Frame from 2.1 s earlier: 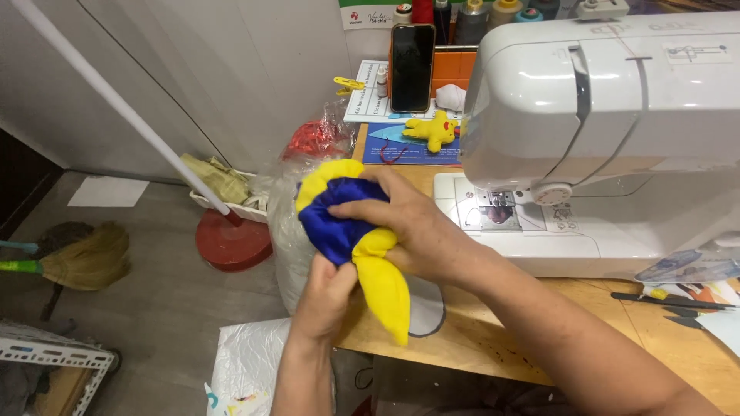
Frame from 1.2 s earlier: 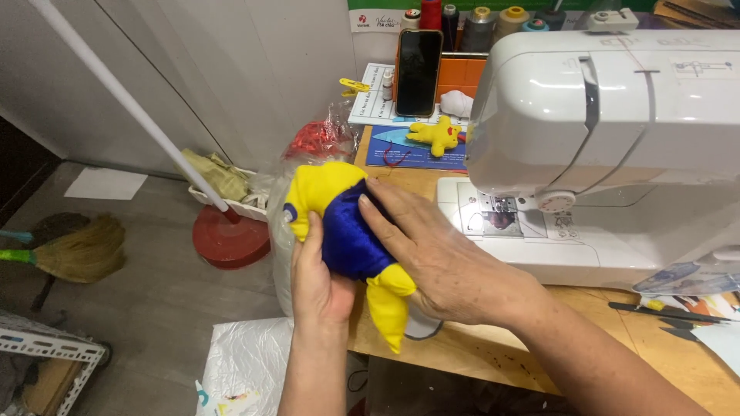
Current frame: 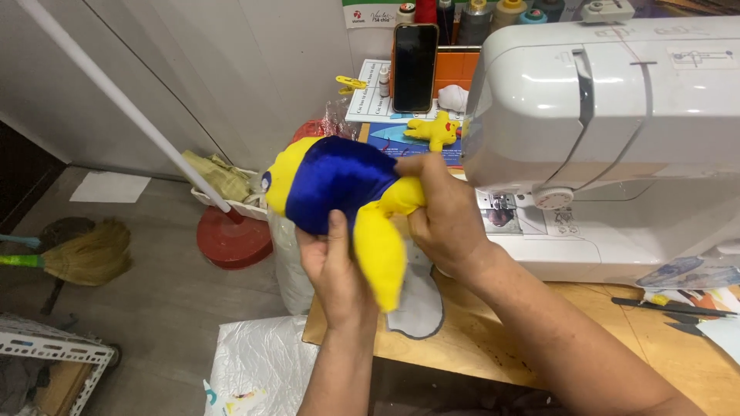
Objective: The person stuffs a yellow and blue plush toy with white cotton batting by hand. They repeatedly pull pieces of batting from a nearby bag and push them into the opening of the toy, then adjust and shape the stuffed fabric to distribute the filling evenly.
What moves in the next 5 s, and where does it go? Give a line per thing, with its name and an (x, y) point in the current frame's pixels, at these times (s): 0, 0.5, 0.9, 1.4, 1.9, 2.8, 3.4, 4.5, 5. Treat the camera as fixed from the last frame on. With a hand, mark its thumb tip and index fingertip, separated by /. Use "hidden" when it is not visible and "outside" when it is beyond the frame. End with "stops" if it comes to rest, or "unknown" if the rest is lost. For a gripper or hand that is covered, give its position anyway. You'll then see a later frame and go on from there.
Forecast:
yellow and blue plush fish: (341, 191) (356, 195) (353, 203) (355, 217) (363, 222) (375, 222) (383, 235) (342, 238) (366, 242)
left hand: (335, 206)/(319, 192) (384, 215)/(357, 189) (379, 229)/(328, 203) (357, 242)/(345, 216) (379, 235)/(361, 201) (371, 241)/(364, 222) (369, 231)/(359, 213) (313, 210)/(316, 193) (355, 233)/(357, 219)
right hand: (405, 190)/(399, 167) (392, 215)/(413, 217) (371, 210)/(388, 167) (377, 211)/(383, 209) (376, 206)/(390, 204) (382, 218)/(372, 181) (384, 201)/(395, 204) (380, 258)/(335, 198) (335, 231)/(365, 228)

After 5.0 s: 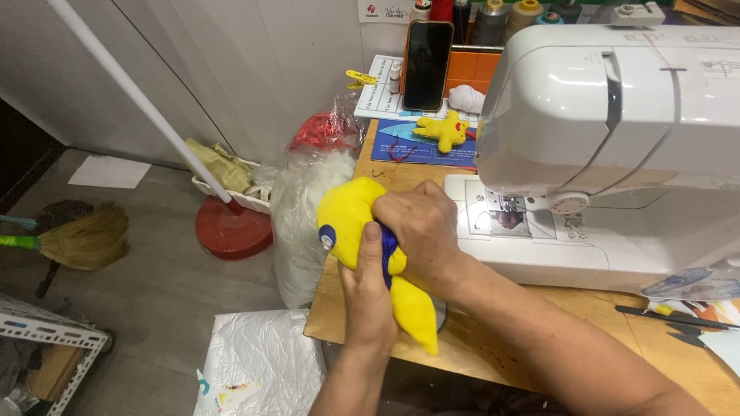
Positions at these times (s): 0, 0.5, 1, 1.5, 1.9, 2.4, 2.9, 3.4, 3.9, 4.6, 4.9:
yellow and blue plush fish: (379, 239) (362, 233) (365, 232) (375, 230) (382, 237) (379, 246) (378, 239) (400, 242) (398, 241) (363, 221) (368, 222)
left hand: (369, 229)/(369, 215) (329, 215)/(349, 196) (340, 231)/(331, 210) (362, 242)/(340, 212) (390, 250)/(379, 216) (359, 222)/(373, 205) (392, 236)/(381, 213) (399, 226)/(371, 203) (380, 234)/(358, 200) (300, 190)/(316, 197) (316, 195)/(348, 193)
right hand: (348, 226)/(379, 225) (391, 246)/(366, 205) (393, 212)/(379, 189) (386, 201)/(412, 201) (367, 210)/(387, 208) (362, 256)/(371, 232) (373, 228)/(391, 226) (384, 224)/(407, 217) (397, 219)/(403, 201) (418, 223)/(415, 197) (414, 240)/(401, 196)

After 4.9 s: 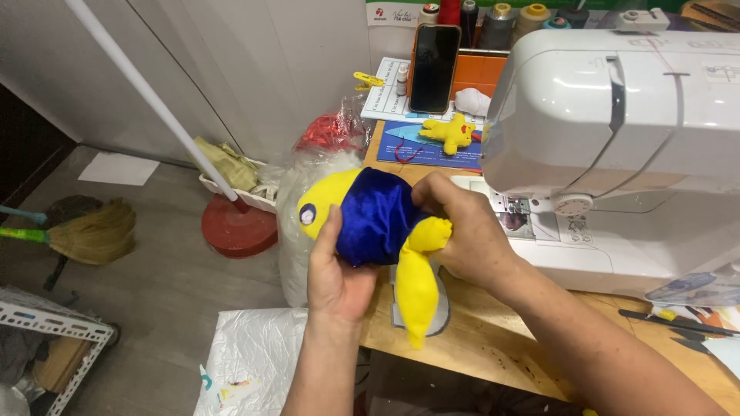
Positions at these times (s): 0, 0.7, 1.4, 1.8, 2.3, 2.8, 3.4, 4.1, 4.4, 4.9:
yellow and blue plush fish: (376, 222) (405, 242) (421, 246) (394, 253) (431, 279) (474, 314) (503, 324) (513, 320) (510, 322) (581, 328)
left hand: (326, 194)/(356, 193) (337, 207)/(352, 195) (395, 257)/(344, 199) (350, 237)/(319, 193) (406, 284)/(393, 231) (426, 321)/(385, 292) (423, 297)/(446, 300) (478, 322)/(445, 267) (497, 313)/(474, 300) (556, 337)/(530, 289)
right hand: (420, 241)/(409, 197) (423, 249)/(417, 215) (426, 262)/(437, 227) (408, 274)/(413, 252) (466, 294)/(441, 254) (467, 303)/(448, 261) (413, 353)/(413, 331) (436, 412)/(433, 373) (488, 326)/(479, 278) (627, 295)/(619, 295)

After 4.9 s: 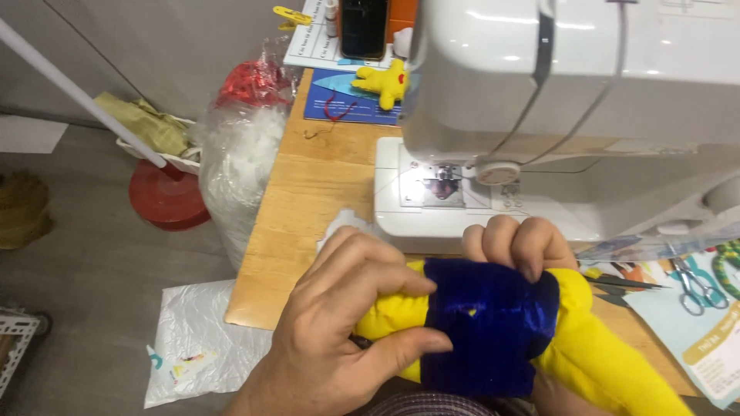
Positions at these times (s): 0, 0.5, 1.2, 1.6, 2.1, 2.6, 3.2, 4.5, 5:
yellow and blue plush fish: (486, 326) (597, 324) (668, 346) (664, 352) (639, 360) (558, 287) (507, 289) (530, 307) (535, 335)
left hand: (452, 346)/(428, 286) (576, 313)/(540, 292) (644, 332)/(601, 310) (639, 330)/(592, 312) (609, 313)/(578, 304) (640, 346)/(652, 344) (520, 317)/(503, 311) (461, 319)/(459, 269) (469, 316)/(500, 315)
right hand: (540, 282)/(535, 276) (646, 300)/(602, 288) (682, 316)/(689, 332) (651, 332)/(650, 304) (632, 323)/(603, 314) (585, 258)/(573, 252) (525, 301)/(519, 285) (605, 355)/(589, 310) (617, 345)/(598, 321)

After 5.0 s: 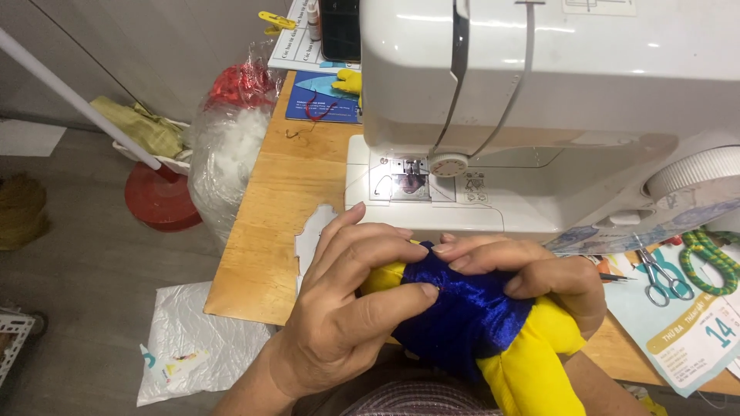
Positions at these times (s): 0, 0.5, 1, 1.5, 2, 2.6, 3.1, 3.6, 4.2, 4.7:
yellow and blue plush fish: (462, 310) (463, 314) (377, 272) (322, 289) (336, 319) (283, 306) (325, 267) (321, 262) (307, 263) (280, 237)
left hand: (406, 293)/(432, 292) (439, 340)/(428, 298) (335, 319)/(351, 300) (291, 336)/(295, 340) (300, 377)/(311, 373) (219, 282)/(195, 188) (323, 277)/(287, 222) (329, 258)/(294, 211) (290, 248)/(291, 204) (217, 240)/(217, 191)
right hand: (529, 315)/(523, 297) (487, 323)/(495, 298) (424, 306)/(415, 241) (342, 294)/(370, 274) (351, 287)/(368, 290) (305, 332)/(290, 239) (324, 233)/(346, 233) (308, 248)/(339, 246) (282, 268)/(296, 238) (307, 236)/(299, 187)

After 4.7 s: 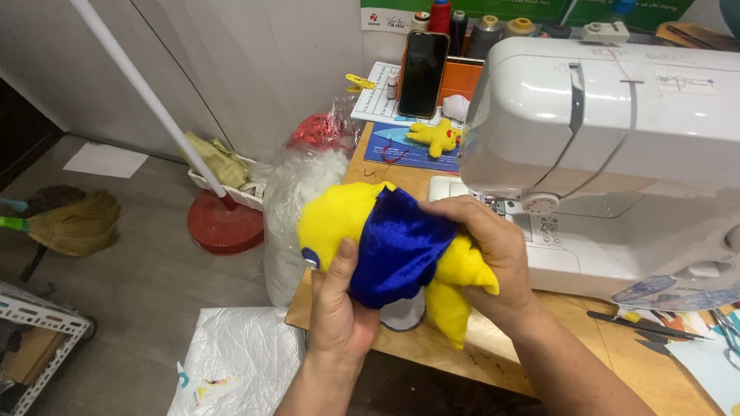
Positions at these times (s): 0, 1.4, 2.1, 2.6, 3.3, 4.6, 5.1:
yellow and blue plush fish: (395, 248) (421, 279) (391, 253) (376, 245) (331, 241) (365, 219) (356, 229)
left hand: (348, 244)/(335, 209) (383, 285)/(375, 245) (358, 238)/(374, 217) (337, 236)/(347, 217) (287, 224)/(302, 219) (376, 256)/(364, 238) (352, 238)/(356, 255)
right hand: (423, 248)/(423, 206) (447, 278)/(464, 261) (403, 266)/(408, 240) (400, 250)/(403, 225) (377, 263)/(387, 244) (397, 235)/(387, 232) (389, 251)/(397, 245)

